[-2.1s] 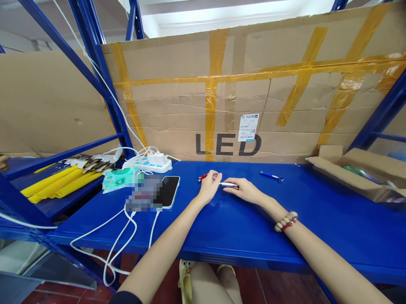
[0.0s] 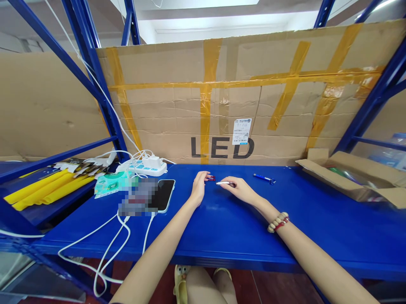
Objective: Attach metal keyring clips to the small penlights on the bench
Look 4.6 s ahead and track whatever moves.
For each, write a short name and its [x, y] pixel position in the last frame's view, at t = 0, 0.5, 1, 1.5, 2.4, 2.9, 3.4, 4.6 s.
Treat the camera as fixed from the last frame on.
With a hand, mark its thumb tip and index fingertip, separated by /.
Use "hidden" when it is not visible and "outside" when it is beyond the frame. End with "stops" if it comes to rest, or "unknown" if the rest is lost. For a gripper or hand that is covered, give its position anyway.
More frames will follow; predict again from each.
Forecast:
white penlight: [225, 183] [216, 187] hidden hidden hidden hidden hidden hidden
blue penlight: [263, 178] [263, 178] [255, 178] [221, 184] [228, 183] [227, 184] [227, 187] [217, 185]
metal keyring clip: [273, 182] [273, 182] hidden hidden [215, 182] stops
left hand: [204, 172]/[210, 173] [213, 187]/[218, 186] [201, 183]/[207, 183] [220, 183]/[220, 184] [204, 170]/[209, 178] [204, 171]/[209, 178] [204, 171]/[209, 178] [210, 186]/[210, 186]
right hand: [221, 184]/[218, 185] [223, 185]/[220, 182] [255, 180]/[253, 178] [224, 182]/[217, 182] [221, 183]/[220, 187] [220, 184]/[219, 188] [218, 189]/[218, 189] [221, 190]/[217, 183]

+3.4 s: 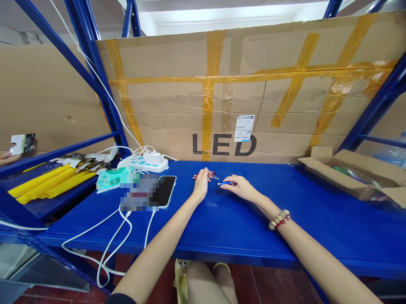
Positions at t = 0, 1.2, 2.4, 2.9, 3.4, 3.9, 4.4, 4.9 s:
blue penlight: [228, 183] [218, 182] [215, 178] [215, 175] [217, 175] [219, 179] [220, 177] hidden
left hand: [206, 167]/[211, 174] [211, 183]/[211, 182] [216, 171]/[215, 182] [214, 171]/[215, 180] [220, 178]/[222, 175] [218, 171]/[219, 182] [219, 174]/[220, 180] [219, 182]/[222, 186]
right hand: [220, 185]/[219, 186] [223, 186]/[218, 179] [223, 180]/[218, 178] [223, 179]/[218, 175] [224, 177]/[219, 174] [221, 179]/[216, 181] [220, 180]/[214, 175] [220, 183]/[213, 180]

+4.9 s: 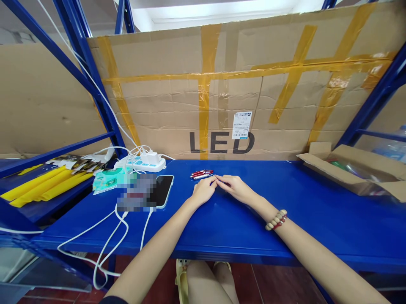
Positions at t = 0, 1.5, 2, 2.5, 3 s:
metal keyring clip: hidden [225, 168] [225, 168] [223, 168] [246, 175]
left hand: [216, 180]/[220, 184] [222, 177]/[224, 176] [226, 177]/[228, 178] [224, 178]/[226, 182] [219, 177]/[221, 174]
right hand: [218, 181]/[211, 178] [224, 171]/[219, 169] [225, 169]/[219, 168] [225, 170]/[219, 167] [246, 172]/[242, 173]

